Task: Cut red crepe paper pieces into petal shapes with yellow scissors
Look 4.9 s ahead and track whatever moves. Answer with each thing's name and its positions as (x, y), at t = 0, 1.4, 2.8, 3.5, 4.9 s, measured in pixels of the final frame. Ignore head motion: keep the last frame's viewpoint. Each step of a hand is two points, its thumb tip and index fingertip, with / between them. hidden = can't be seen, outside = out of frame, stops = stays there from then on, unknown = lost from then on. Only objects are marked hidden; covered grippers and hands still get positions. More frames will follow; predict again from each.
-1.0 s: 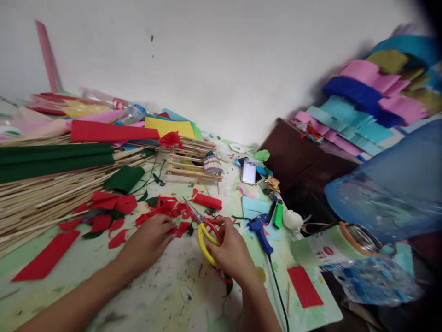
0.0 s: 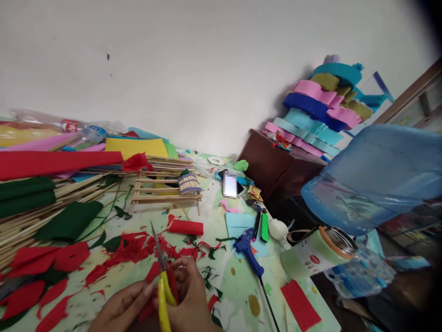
yellow-handled scissors: (164, 274) (179, 267) (175, 279) (172, 289) (161, 298)
small red crepe paper petal: (151, 290) (153, 287) (162, 289) (138, 275) (117, 266)
left hand: (157, 287)/(156, 304) (154, 286)/(153, 283) (143, 283)/(152, 268) (140, 272)/(139, 276) (120, 257)/(118, 258)
right hand: (139, 313)/(167, 272) (165, 286)/(184, 259) (159, 296)/(172, 265) (158, 308)/(167, 272) (152, 323)/(159, 295)

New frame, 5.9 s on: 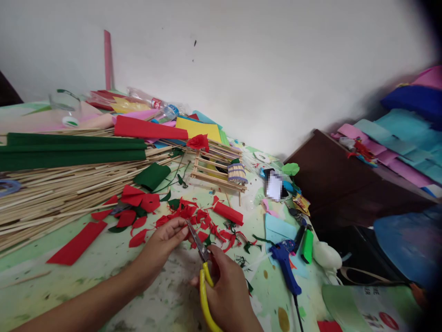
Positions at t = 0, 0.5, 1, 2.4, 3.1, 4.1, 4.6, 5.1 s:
yellow-handled scissors: (205, 267) (206, 267) (216, 264) (222, 261) (232, 254) (231, 254) (228, 256) (241, 247)
small red crepe paper petal: (189, 231) (189, 231) (191, 229) (201, 256) (171, 234) hidden hidden hidden
small red crepe paper scrap: hidden hidden hidden hidden hidden (206, 249) (211, 259) hidden
left hand: (192, 227)/(192, 229) (191, 227)/(192, 230) (192, 230)/(188, 225) (206, 259)/(201, 259) (175, 231)/(177, 226) (209, 243)/(208, 244) (214, 259)/(212, 254) (206, 243)/(206, 242)
right hand: (198, 277)/(203, 263) (196, 277)/(202, 271) (202, 270)/(207, 255) (202, 268)/(217, 242) (215, 258)/(227, 239) (213, 258)/(227, 238) (214, 260)/(223, 239) (231, 247)/(241, 231)

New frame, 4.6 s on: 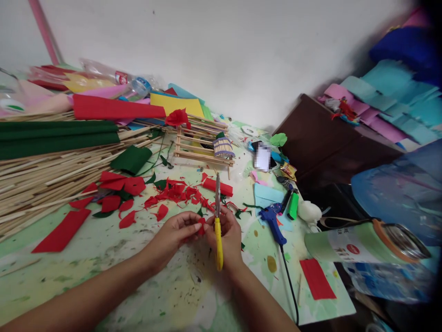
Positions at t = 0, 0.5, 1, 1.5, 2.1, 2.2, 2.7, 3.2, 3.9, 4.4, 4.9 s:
yellow-handled scissors: (218, 221) (230, 213) (228, 213) (225, 214) (228, 213) (227, 213) (228, 213) (234, 212) (228, 215) (227, 217) (206, 231)
larger red crepe paper piece: hidden hidden (196, 197) (210, 214) (211, 215) (209, 216) (207, 215) (210, 216) (213, 216) (202, 220) (182, 200)
left hand: (204, 225)/(203, 222) (196, 214)/(197, 213) (193, 190)/(193, 196) (209, 214)/(204, 209) (208, 219)/(206, 211) (209, 218)/(206, 212) (206, 213)/(201, 211) (208, 215)/(201, 213) (209, 216)/(205, 205) (204, 211)/(201, 210) (179, 190)/(179, 188)
right hand: (204, 226)/(212, 208) (220, 214)/(229, 199) (218, 213)/(225, 199) (212, 215)/(223, 201) (217, 216)/(224, 202) (216, 217)/(223, 203) (213, 218)/(221, 202) (219, 214)/(229, 202) (214, 216)/(224, 204) (209, 219)/(221, 204) (205, 234)/(197, 231)

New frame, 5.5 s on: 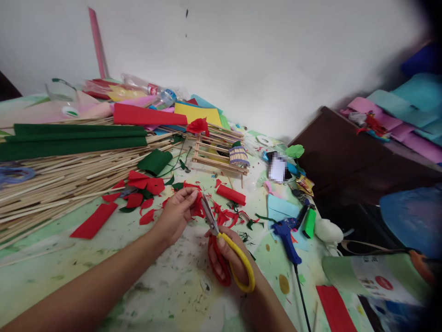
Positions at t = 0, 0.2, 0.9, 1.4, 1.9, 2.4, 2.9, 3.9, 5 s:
yellow-handled scissors: (219, 237) (219, 237) (220, 236) (230, 228) (233, 227) (246, 221) (241, 225) (240, 226) (217, 235)
larger red crepe paper piece: (198, 205) (200, 206) (202, 210) (213, 219) (215, 226) (219, 220) (220, 225) (210, 213) (198, 202)
left hand: (201, 192)/(197, 192) (204, 196)/(199, 195) (206, 198)/(201, 197) (214, 209)/(209, 207) (216, 216)/(211, 213) (214, 214)/(210, 211) (220, 220)/(213, 221) (212, 214)/(206, 200) (206, 202)/(198, 189)
right hand: (218, 239)/(209, 238) (219, 236)/(209, 236) (221, 233)/(209, 236) (214, 233)/(224, 221) (218, 232)/(227, 217) (230, 220)/(244, 210) (225, 225)/(235, 214) (226, 227)/(238, 212) (211, 242)/(219, 219)

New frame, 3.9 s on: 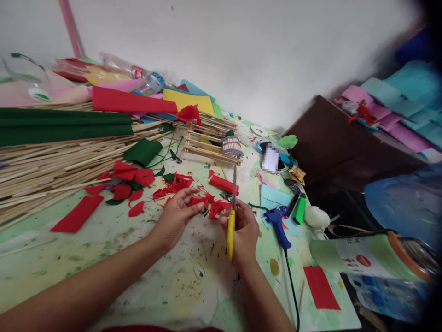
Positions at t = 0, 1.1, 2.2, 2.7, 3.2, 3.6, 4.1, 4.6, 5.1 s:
yellow-handled scissors: (232, 214) (210, 224) stops
larger red crepe paper piece: (202, 203) (189, 191) (193, 190) (193, 192) (190, 191) (189, 186) stops
left hand: (204, 203)/(198, 190) (197, 192)/(190, 179) (197, 192)/(191, 180) (198, 192)/(190, 176) (196, 190)/(192, 175) (195, 189)/(191, 174) (195, 189)/(190, 173) (194, 187)/(189, 172) (192, 186)/(188, 171)
right hand: (218, 216)/(231, 201) (203, 230)/(212, 208) (203, 231)/(209, 216) (207, 229)/(212, 223) (206, 230)/(211, 222) (200, 232)/(211, 225) stops

